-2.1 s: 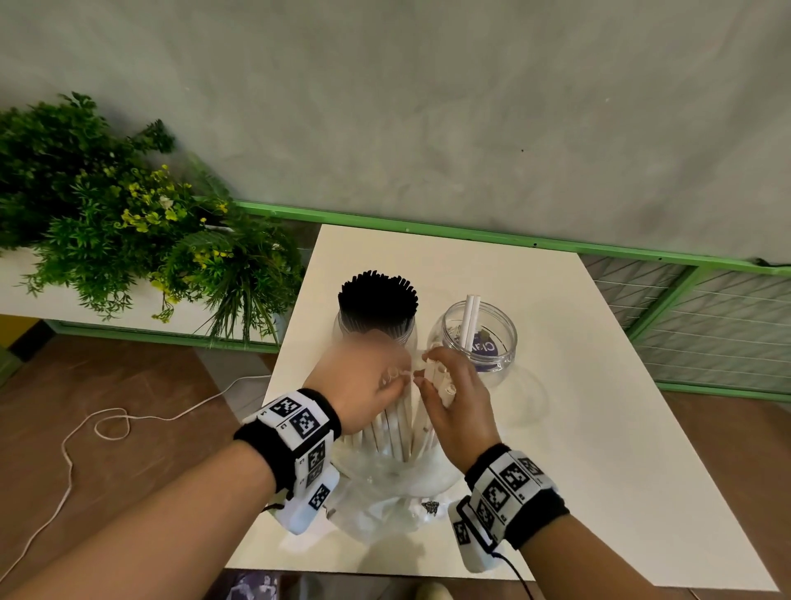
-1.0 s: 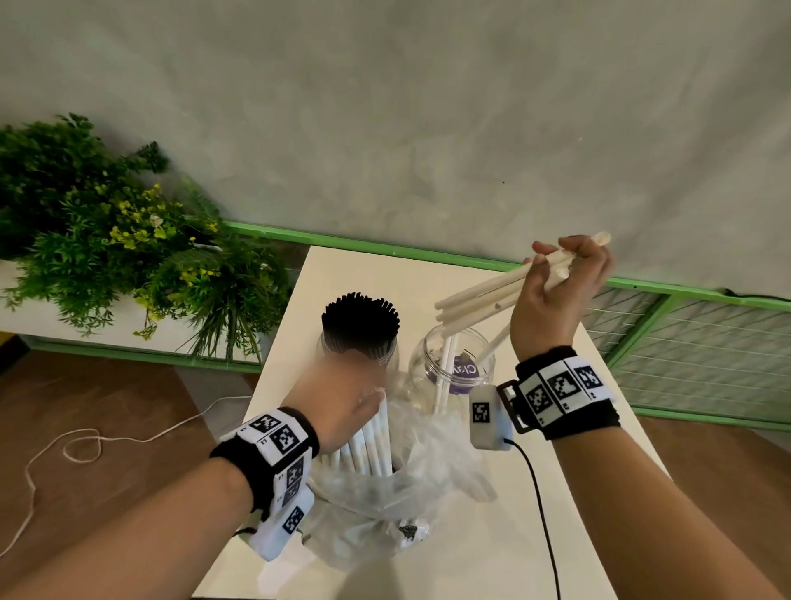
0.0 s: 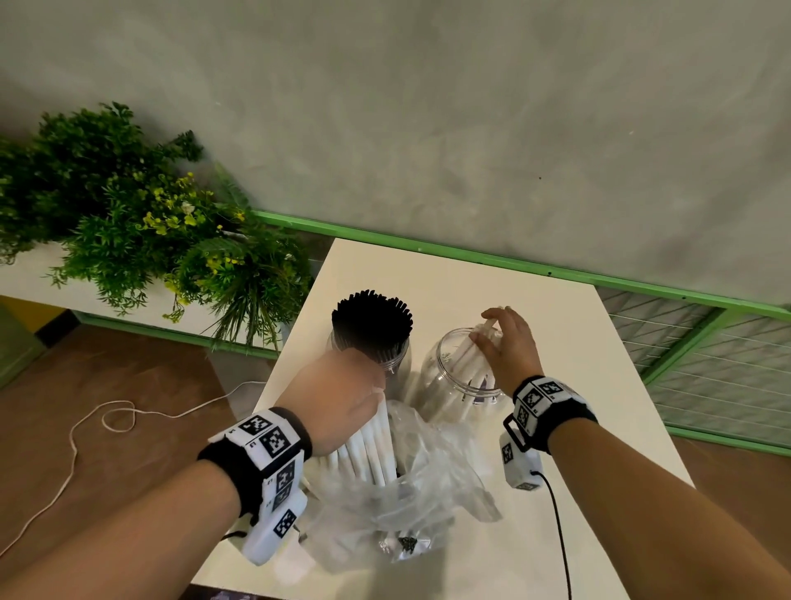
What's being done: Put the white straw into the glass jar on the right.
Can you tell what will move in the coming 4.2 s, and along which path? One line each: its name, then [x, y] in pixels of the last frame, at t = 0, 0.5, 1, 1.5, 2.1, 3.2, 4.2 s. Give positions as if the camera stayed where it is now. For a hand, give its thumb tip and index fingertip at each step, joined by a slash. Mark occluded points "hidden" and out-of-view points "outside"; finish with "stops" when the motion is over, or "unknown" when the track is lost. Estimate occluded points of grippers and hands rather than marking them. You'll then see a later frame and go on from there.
right hand: [475, 333]/[482, 317] [508, 327]/[511, 301] [488, 345]/[491, 321] [476, 342]/[476, 336] [473, 329]/[466, 309] [452, 367]/[440, 339] [501, 322]/[488, 312]

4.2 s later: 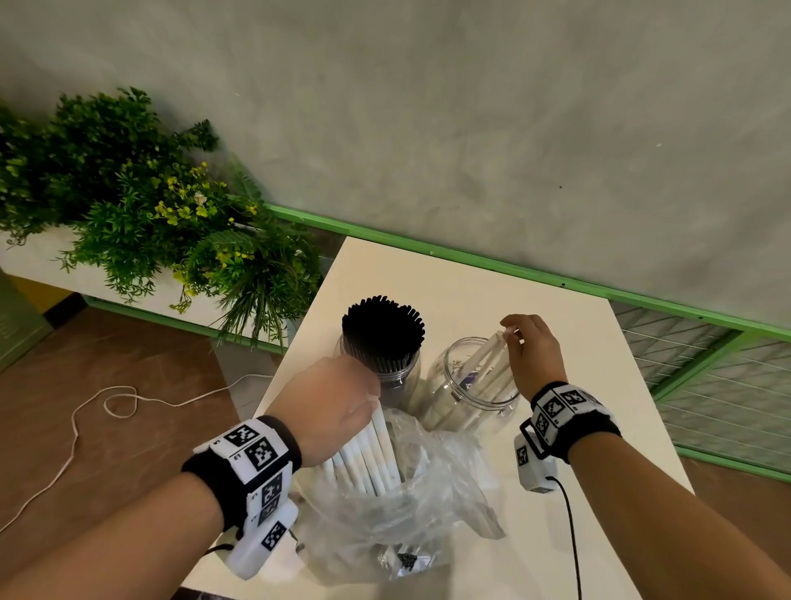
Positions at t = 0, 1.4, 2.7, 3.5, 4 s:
large bundle of white straws in plastic bag: [367, 458] [373, 466] [375, 462] [375, 471] [369, 478]
small bunch of white straws: [477, 375] [486, 413] stops
left hand: [373, 403]/[374, 399] [389, 414]/[390, 407] [375, 458]/[378, 395] [388, 442]/[392, 398] [394, 431]/[392, 412]
right hand: [516, 336]/[503, 325] [477, 413]/[481, 412] [429, 509]/[432, 502] [369, 452]/[380, 426] [379, 447]/[389, 432]

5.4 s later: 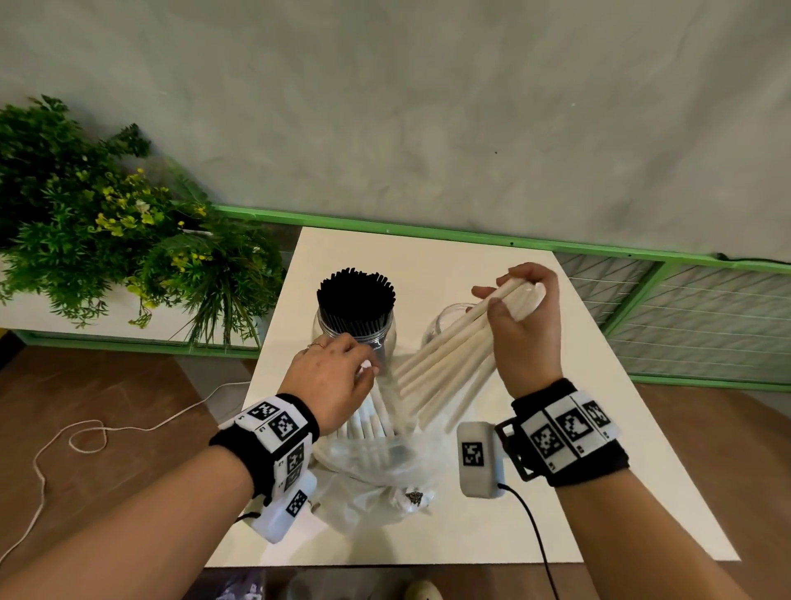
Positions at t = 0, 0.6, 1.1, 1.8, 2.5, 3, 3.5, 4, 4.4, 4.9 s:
small bunch of white straws: [460, 353] [520, 291] [492, 311] [469, 326] [461, 337] [456, 338] [467, 331] stops
right hand: [499, 303]/[511, 275] [570, 255]/[591, 239] [525, 287]/[533, 259] [490, 282]/[495, 273] [462, 320]/[470, 317] [456, 307]/[449, 308] [489, 317]/[491, 309] [502, 338]/[491, 338] [509, 307]/[512, 303] [488, 330]/[498, 317]

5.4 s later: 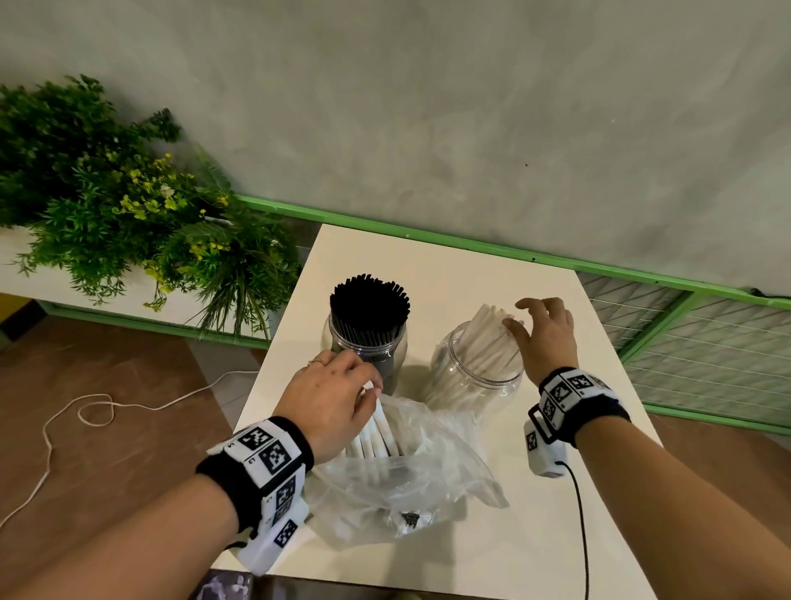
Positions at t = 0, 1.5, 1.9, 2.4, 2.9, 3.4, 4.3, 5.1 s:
large bundle of white straws in plastic bag: [374, 435] [371, 433] [372, 433] [373, 432] [371, 431] [348, 425] [359, 443] [364, 435]
small bunch of white straws: hidden hidden hidden hidden hidden hidden [391, 424] [416, 412]
left hand: [376, 391]/[376, 395] [372, 385]/[372, 390] [371, 387]/[371, 391] [371, 385]/[372, 390] [373, 384]/[373, 388] [366, 417]/[358, 349] [374, 402]/[373, 386] [376, 400]/[376, 385]
right hand: [509, 321]/[518, 309] [478, 308]/[487, 309] [475, 306]/[483, 302] [480, 303]/[480, 303] [486, 303]/[496, 281] [366, 433]/[369, 369] [361, 421]/[377, 402] [435, 378]/[425, 349]

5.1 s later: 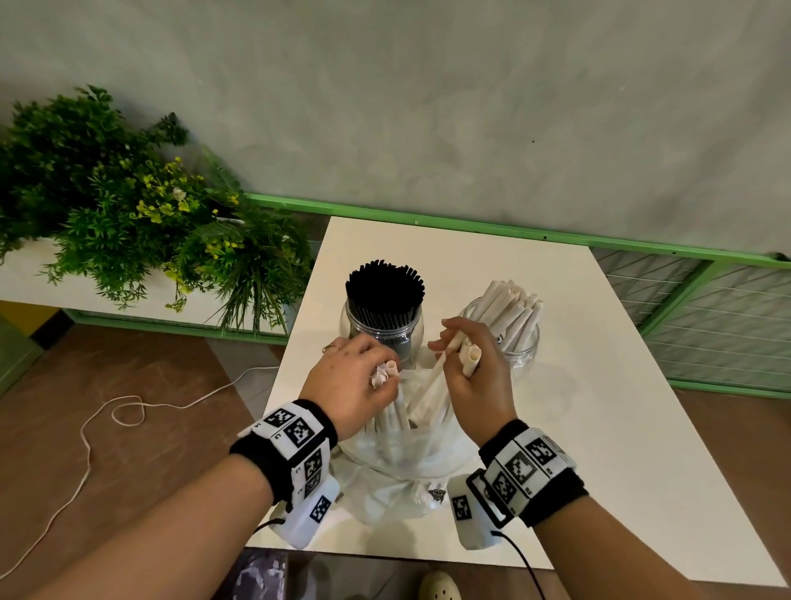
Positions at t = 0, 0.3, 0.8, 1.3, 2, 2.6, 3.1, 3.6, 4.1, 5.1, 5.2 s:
large bundle of white straws in plastic bag: [388, 413] [390, 412] [391, 413] [392, 415] [394, 408] [397, 402] [398, 398] stops
small bunch of white straws: [438, 387] [442, 391] [445, 393] [443, 388] [559, 303] [557, 281] [502, 321] [532, 318] [536, 322] [508, 323] [508, 323]
left hand: [398, 378]/[397, 366] [398, 376]/[398, 364] [397, 377]/[400, 369] [403, 379]/[404, 369] [408, 365]/[409, 357] stops
right hand: [454, 355]/[443, 325] [459, 356]/[460, 333] [462, 368]/[473, 327] [456, 368]/[467, 329] [595, 268]/[638, 230] [566, 255]/[589, 215] [489, 301]/[489, 284] [520, 294]/[521, 293] [532, 300]/[546, 275] [479, 312]/[478, 266] [470, 311]/[467, 273]

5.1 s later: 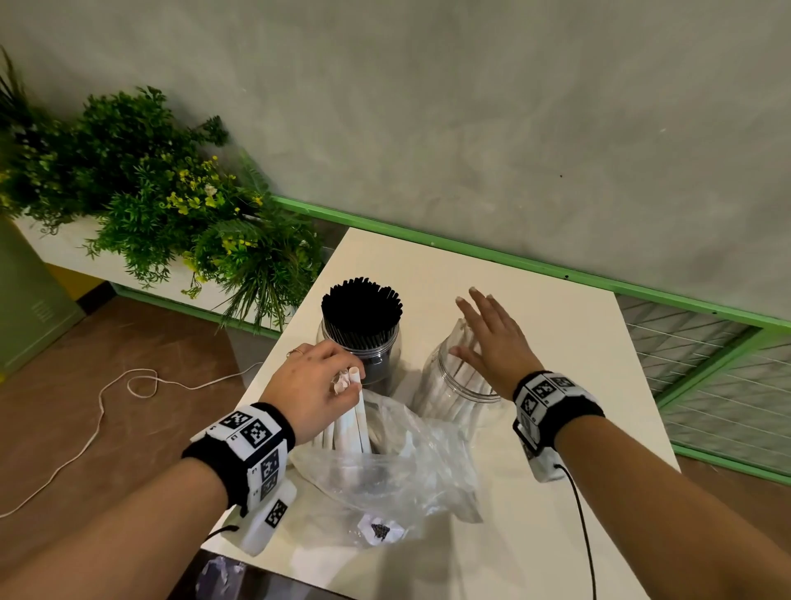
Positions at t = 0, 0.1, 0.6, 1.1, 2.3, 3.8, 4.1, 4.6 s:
large bundle of white straws in plastic bag: [346, 423] [346, 423] [347, 424] [348, 426] [336, 421] [328, 434] [334, 426] [341, 427]
small bunch of white straws: hidden hidden hidden hidden hidden [399, 384] [507, 310] [509, 341]
left hand: [356, 385]/[361, 379] [356, 385]/[360, 380] [356, 386]/[361, 382] [355, 390]/[360, 385] [342, 416]/[344, 367] [343, 402]/[351, 381] [350, 399]/[355, 376] [353, 400]/[357, 380]
right hand: [454, 345]/[462, 298] [446, 344]/[451, 303] [466, 323]/[470, 310] [469, 327]/[471, 309] [341, 428]/[346, 377] [439, 327]/[439, 289] [567, 259]/[602, 214] [557, 312]/[579, 281]

